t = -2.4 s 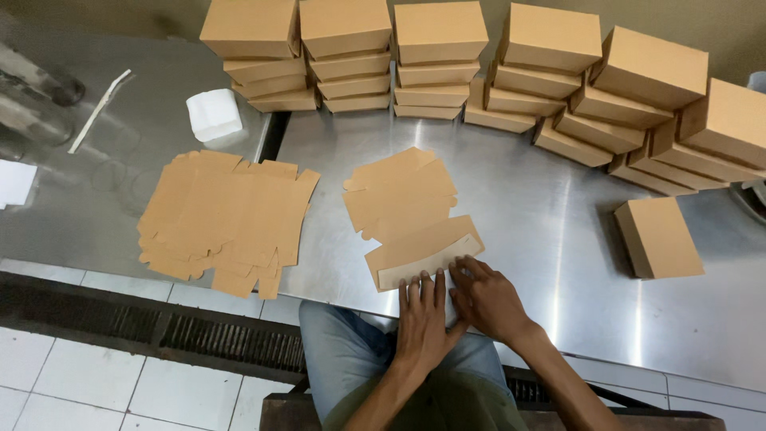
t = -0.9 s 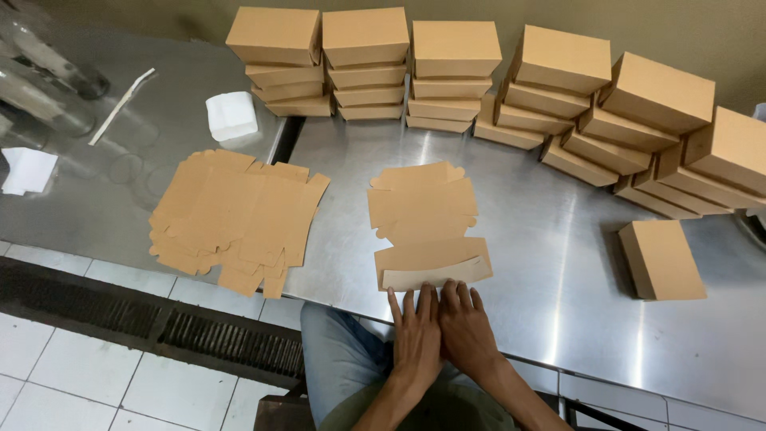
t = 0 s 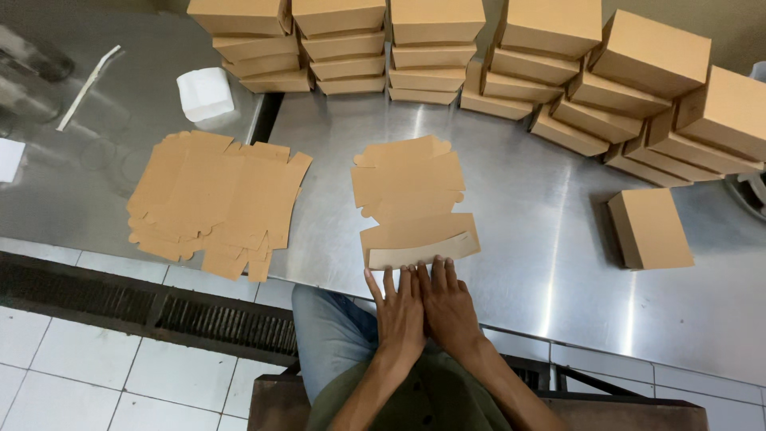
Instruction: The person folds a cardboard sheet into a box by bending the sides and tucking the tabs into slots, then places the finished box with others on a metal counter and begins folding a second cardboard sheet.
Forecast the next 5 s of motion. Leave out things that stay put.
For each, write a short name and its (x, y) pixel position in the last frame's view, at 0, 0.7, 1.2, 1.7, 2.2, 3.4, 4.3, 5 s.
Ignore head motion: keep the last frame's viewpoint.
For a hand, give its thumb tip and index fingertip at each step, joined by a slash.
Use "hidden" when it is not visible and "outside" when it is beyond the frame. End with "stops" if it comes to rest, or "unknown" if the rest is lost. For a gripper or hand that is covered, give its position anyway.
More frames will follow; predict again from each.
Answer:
brown die-cut cardboard box sheet: (413, 204) (413, 206) (414, 206) (413, 203) (407, 202) (406, 203) (423, 220) (422, 284)
left hand: (417, 313)/(415, 265) (430, 319)/(427, 266) (426, 321)/(425, 269) (417, 315)/(423, 265) (408, 302)/(411, 266) (412, 301)/(410, 265) (423, 273)/(421, 277) (381, 229)/(388, 218)
right hand: (425, 294)/(418, 265) (439, 297)/(436, 270) (441, 294)/(439, 267) (438, 289)/(441, 264) (419, 300)/(420, 265) (421, 290)/(417, 267) (501, 307)/(485, 292) (533, 290)/(519, 276)

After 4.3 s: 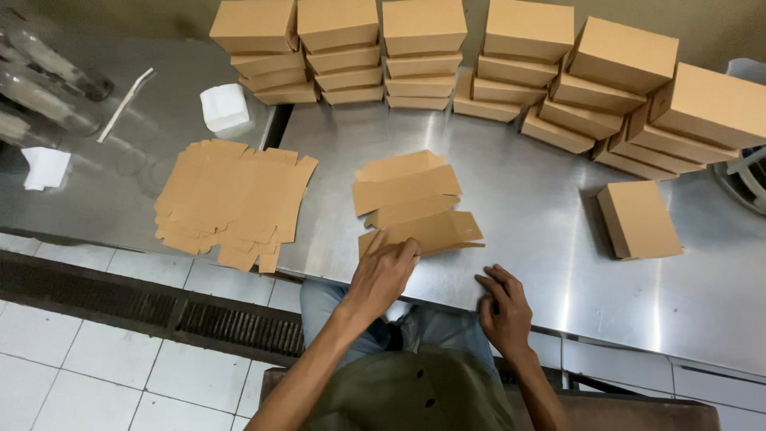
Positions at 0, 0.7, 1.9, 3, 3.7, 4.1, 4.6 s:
brown die-cut cardboard box sheet: (413, 207) (417, 271) (419, 296) (420, 292) (419, 287) (420, 285) (417, 279)
left hand: (414, 256)/(412, 260) (379, 220)/(385, 210) (413, 265)/(407, 239) (402, 256)/(403, 240) (418, 263)/(412, 228) (420, 258)/(418, 228) (417, 246)/(420, 226)
right hand: (492, 292)/(477, 279) (522, 276)/(510, 263) (418, 267)/(413, 238) (416, 273)/(416, 239) (431, 261)/(424, 223) stops

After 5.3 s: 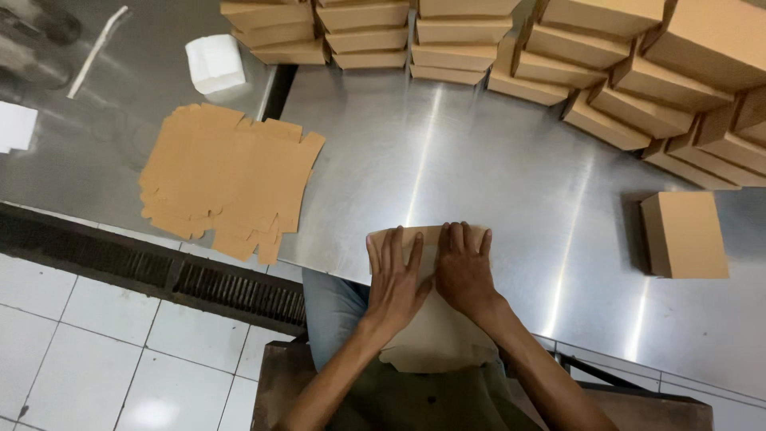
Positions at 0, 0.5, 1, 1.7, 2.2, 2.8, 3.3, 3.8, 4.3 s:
brown die-cut cardboard box sheet: (434, 297) (432, 299) (434, 299) (434, 294) (434, 292) (436, 296) (447, 296) (460, 290) (461, 289)
left hand: (431, 278)/(419, 237) (427, 288)/(413, 235) (431, 287)/(411, 233) (437, 283)/(412, 233) (432, 278)/(413, 234) (440, 283)/(425, 230) (454, 249)/(455, 224) (460, 219)/(462, 211) (466, 220)/(464, 197)
right hand: (440, 276)/(446, 230) (425, 274)/(418, 232) (429, 276)/(415, 232) (428, 275)/(416, 232) (425, 271)/(416, 234) (448, 264)/(452, 230) (481, 257)/(476, 230) (509, 254)/(516, 219) (496, 260)/(497, 224)

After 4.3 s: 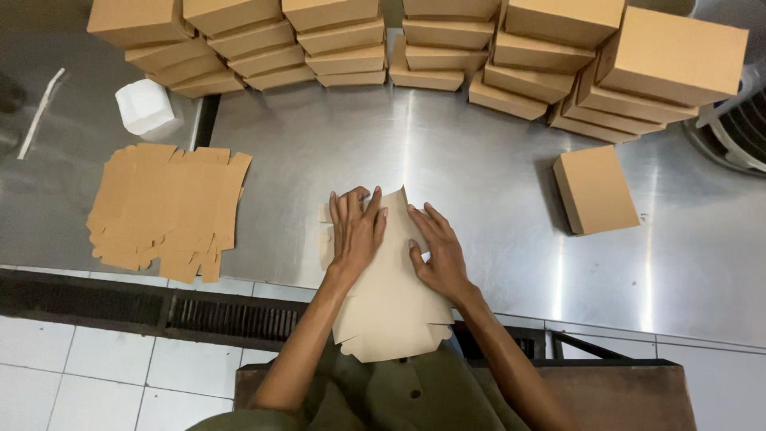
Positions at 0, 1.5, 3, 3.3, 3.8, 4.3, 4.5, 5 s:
left hand: (384, 211)/(379, 190) (377, 219)/(383, 202) (376, 222)/(388, 204) (376, 222)/(388, 204) (355, 228)/(348, 201) (333, 242)/(312, 217) (335, 243)/(331, 217) (354, 242)/(341, 221)
right hand: (414, 245)/(407, 210) (386, 189)/(439, 159) (394, 202)/(440, 158) (397, 208)/(436, 159) stops

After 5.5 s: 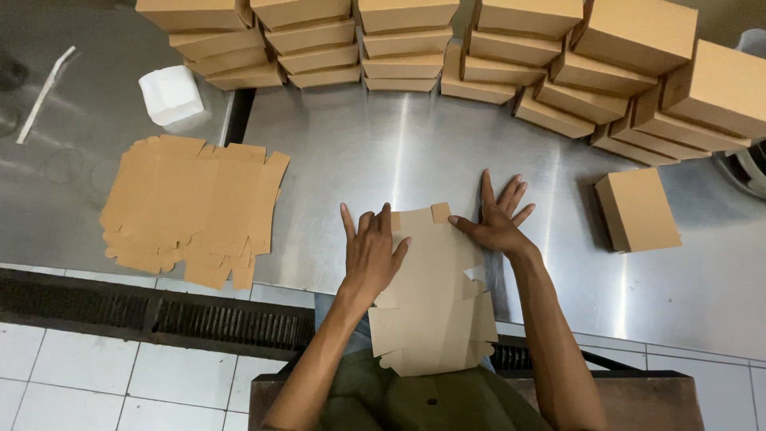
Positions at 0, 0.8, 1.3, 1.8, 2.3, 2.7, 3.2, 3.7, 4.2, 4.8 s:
brown die-cut cardboard box sheet: (429, 290) (428, 288) (425, 290) (419, 279) (424, 154) (398, 216) (396, 216) (396, 214) stops
left hand: (408, 237)/(388, 210) (414, 257)/(382, 218) (394, 237)/(378, 213) (361, 224)/(367, 211) (357, 210)/(364, 216) (394, 312)/(407, 292) (453, 287)/(462, 254) (454, 292)/(443, 258) (453, 287)/(452, 260) (452, 285)/(452, 260)
right hand: (450, 221)/(487, 172) (450, 220)/(487, 171) (435, 232)/(456, 205) (467, 212)/(468, 204) (505, 140)/(516, 118) (489, 252)/(490, 233) (468, 280)/(470, 253) (457, 251)/(497, 224) (456, 247)/(498, 222) (457, 251)/(502, 211)

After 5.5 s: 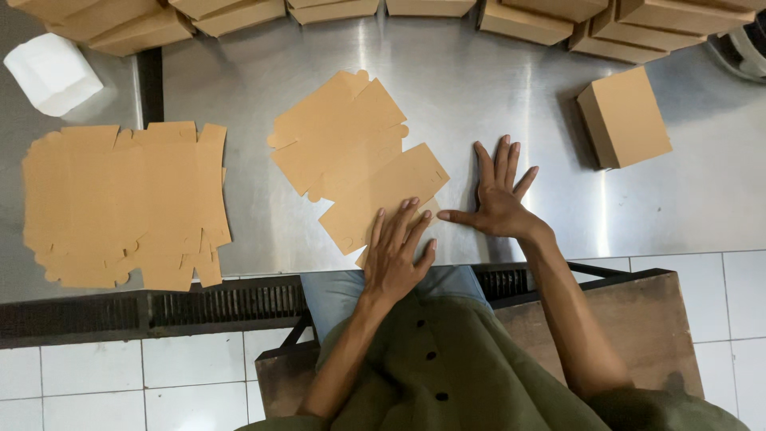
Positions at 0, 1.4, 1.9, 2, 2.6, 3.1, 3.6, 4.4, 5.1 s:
brown die-cut cardboard box sheet: (358, 166) (357, 181) (356, 180) (357, 180) (356, 173) (355, 168) (357, 173) (366, 172) (370, 190)
left hand: (434, 239)/(431, 213) (375, 290)/(365, 277) (401, 278)/(387, 258) (409, 281)/(389, 256) (417, 285)/(388, 250) (429, 284)/(388, 253) (405, 283)/(388, 253) (406, 268)/(399, 254) (394, 274)/(400, 270)
right hand: (439, 219)/(478, 144) (438, 221)/(477, 149) (437, 215)/(469, 159) (438, 214)/(470, 159) (437, 214)/(470, 158) (438, 212)/(469, 156) (464, 189)/(472, 159) (471, 211)/(458, 190) (459, 221)/(449, 209)

